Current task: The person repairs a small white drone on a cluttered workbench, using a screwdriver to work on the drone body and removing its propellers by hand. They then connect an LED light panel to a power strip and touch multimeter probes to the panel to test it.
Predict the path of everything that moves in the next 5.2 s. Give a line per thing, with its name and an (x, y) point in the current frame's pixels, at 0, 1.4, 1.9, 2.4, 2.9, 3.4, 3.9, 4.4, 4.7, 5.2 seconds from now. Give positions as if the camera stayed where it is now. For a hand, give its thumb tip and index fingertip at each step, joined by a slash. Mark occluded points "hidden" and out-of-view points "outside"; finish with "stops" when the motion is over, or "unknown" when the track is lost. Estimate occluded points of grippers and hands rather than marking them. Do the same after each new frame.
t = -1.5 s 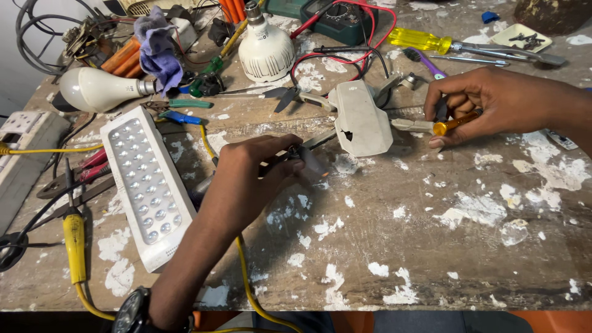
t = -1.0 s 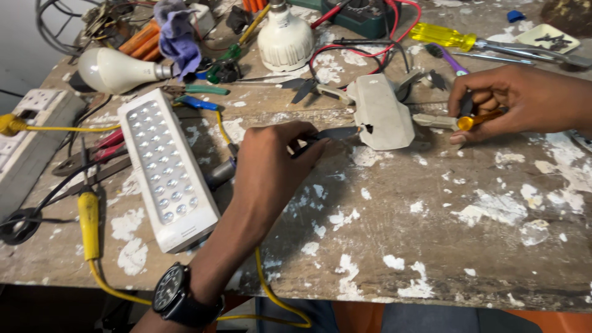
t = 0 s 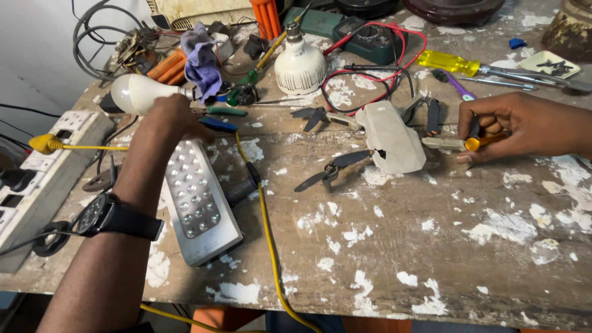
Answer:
orange precision screwdriver: (483, 142) (491, 138) (494, 140) (501, 140) (499, 142) (487, 141) (477, 130) (483, 126) (494, 121) (485, 109)
small white drone: (391, 137) (399, 133) (402, 134) (408, 135) (403, 136) (394, 136) stops
white LED light panel: (195, 192) (185, 205) (184, 195) (180, 200) (176, 198) (167, 190) stops
left hand: (210, 143)/(182, 125) (207, 132)/(193, 136) (207, 150)/(197, 134) (202, 155)/(187, 132) (198, 153)/(188, 133) (305, 169)/(298, 157) (321, 178)/(329, 158) (320, 176)/(339, 156) (322, 179)/(340, 159) (333, 174)/(332, 159)
right hand: (466, 163)/(467, 144) (477, 159)/(477, 136) (483, 157)/(481, 136) (488, 160)/(486, 138) (485, 161)/(482, 138) (475, 163)/(467, 141) (471, 151)/(458, 134) (479, 147)/(454, 120) (492, 140)/(473, 111) (460, 133)/(453, 110)

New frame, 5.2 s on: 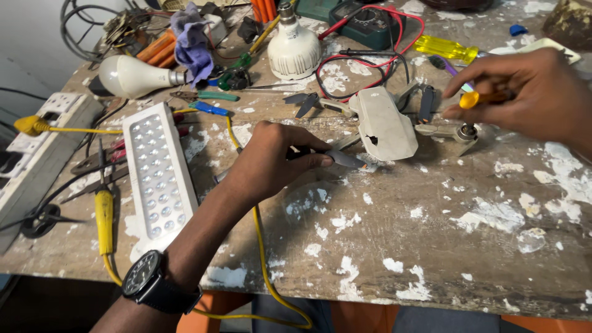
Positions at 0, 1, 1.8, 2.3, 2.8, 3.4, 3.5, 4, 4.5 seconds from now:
orange precision screwdriver: (481, 98) (361, 152) (382, 112) (394, 105) (376, 109) (377, 111) (376, 110) (374, 102) (369, 131)
small white drone: (384, 124) (374, 107) (393, 147) (389, 132) (382, 132) (381, 129) (381, 129) (381, 130) (389, 120)
left hand: (326, 162)/(325, 147) (321, 173)/(319, 158) (336, 157)/(334, 169) (332, 164)/(345, 168) (333, 165)/(346, 170) (333, 161)/(347, 167) (333, 161)/(347, 166) (336, 156)/(348, 161) (335, 156)/(344, 163)
right hand: (455, 122)/(449, 99) (366, 161)/(348, 140) (372, 130)/(370, 133) (380, 120)/(386, 111) (362, 124)/(366, 119) (356, 128)/(365, 121) (357, 128)/(365, 121) (353, 121)/(362, 115) (349, 156)/(358, 138)

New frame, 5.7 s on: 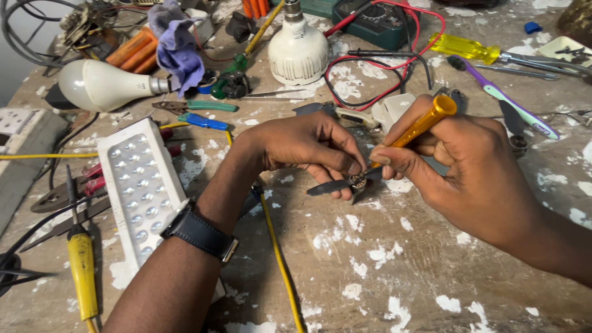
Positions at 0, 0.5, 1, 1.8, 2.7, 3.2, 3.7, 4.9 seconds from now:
orange precision screwdriver: (412, 132) (392, 128) (390, 122) (398, 119) (387, 119) (383, 118) (382, 133) (385, 119)
small white drone: (405, 125) (400, 129) (400, 132) (403, 133) (403, 137) (403, 140) (407, 141) (408, 142)
right hand: (386, 158)/(387, 151) (389, 157)/(376, 148) (383, 150)/(377, 141) (389, 138)/(398, 90) (375, 141)/(371, 94) (377, 134)/(358, 90) (362, 156)/(356, 102) (381, 135)/(357, 102)

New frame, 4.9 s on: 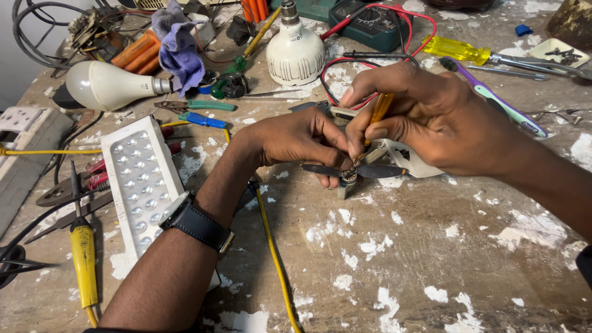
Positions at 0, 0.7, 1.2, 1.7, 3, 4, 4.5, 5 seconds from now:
orange precision screwdriver: (376, 117) (362, 121) (366, 120) (368, 118) (361, 117) (334, 145) (196, 212) (229, 205)
white LED light panel: (151, 199) (151, 199) (151, 199) (151, 199) (151, 199) (166, 209) (160, 214) (160, 214)
left hand: (344, 162)/(353, 165) (346, 162)/(350, 168) (345, 161)/(347, 167) (345, 162)/(355, 165) (341, 159)/(344, 164) (178, 208)/(170, 196) (76, 284)/(65, 271) (95, 316)/(83, 313)
right hand: (373, 133)/(349, 100) (360, 137)/(340, 84) (364, 137)/(357, 92) (364, 138)/(360, 94) (362, 136)/(349, 92) (337, 159)/(317, 135) (226, 229)/(201, 221) (256, 226)/(226, 214)

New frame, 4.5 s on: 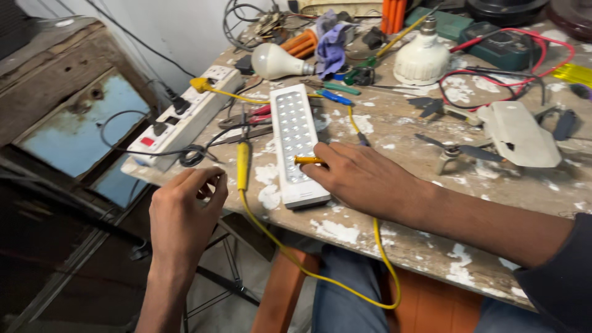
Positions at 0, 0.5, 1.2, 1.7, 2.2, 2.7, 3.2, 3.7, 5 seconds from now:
orange precision screwdriver: (310, 161) (330, 167) (361, 176) (351, 200) (311, 183) (239, 70) (236, 83) (236, 86) (237, 77)
left hand: (223, 183)/(219, 172) (225, 209)/(218, 205) (220, 115)/(215, 111) (188, 92)/(200, 79) (196, 97)/(201, 91) (202, 92)/(203, 88) (215, 96)/(217, 86) (219, 104)/(210, 86) (214, 103)/(211, 90)
right hand: (327, 180)/(310, 169) (346, 191)/(325, 174) (362, 203)/(357, 184) (367, 223)/(357, 206) (329, 204)/(319, 190) (256, 87)/(249, 86) (253, 92)/(239, 91) (243, 97)/(239, 94) (236, 96)/(246, 87)

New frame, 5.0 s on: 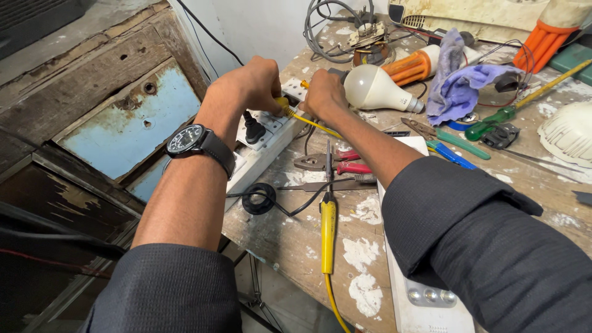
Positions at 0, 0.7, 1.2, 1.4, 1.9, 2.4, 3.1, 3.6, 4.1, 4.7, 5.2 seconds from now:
orange precision screwdriver: (305, 85) (305, 85) (304, 85) (304, 85) (302, 86) (302, 86) (302, 87) (302, 88) (303, 94) (335, 98) (326, 97)
yellow plug with cord: (281, 105) (283, 105) (283, 105) (280, 103) (280, 104) (282, 103) (282, 102) (280, 81) (279, 103) (298, 138) (292, 139)
left hand: (277, 115)/(274, 98) (277, 113)/(275, 95) (276, 113)/(272, 96) (277, 115)/(273, 98) (274, 117)/(269, 98) (273, 116)/(270, 98) (272, 115)/(268, 97) (273, 97)/(266, 77) (286, 112)/(256, 103) (311, 139)/(289, 145) (300, 144)/(286, 140)
right hand: (299, 107)/(312, 98) (299, 108)/(315, 92) (300, 109)/(315, 91) (299, 108)/(314, 92) (298, 110)/(313, 94) (296, 111)/(312, 92) (298, 112)/(311, 94) (307, 91)/(311, 84) (298, 109)/(311, 117) (335, 122)/(333, 109) (335, 120)/(330, 111)

